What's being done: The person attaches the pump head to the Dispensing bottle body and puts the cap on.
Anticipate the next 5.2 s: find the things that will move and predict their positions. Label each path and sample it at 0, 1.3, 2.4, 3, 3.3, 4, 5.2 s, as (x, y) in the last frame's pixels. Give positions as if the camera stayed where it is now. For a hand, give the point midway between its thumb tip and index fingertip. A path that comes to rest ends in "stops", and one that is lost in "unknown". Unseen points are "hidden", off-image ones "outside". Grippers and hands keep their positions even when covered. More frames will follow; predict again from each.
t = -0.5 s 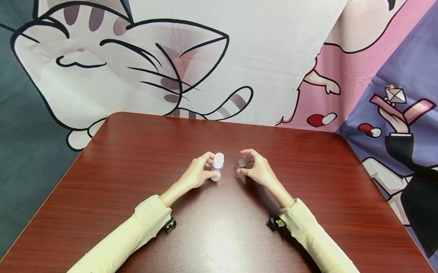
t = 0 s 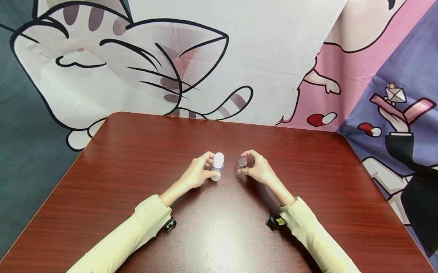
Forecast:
clear plastic cap: (242, 166) (240, 166) (238, 161) (236, 158) (234, 157) (232, 152) (223, 153)
right hand: (239, 165) (237, 165) (235, 158) (232, 155) (232, 153) (231, 147) (222, 150)

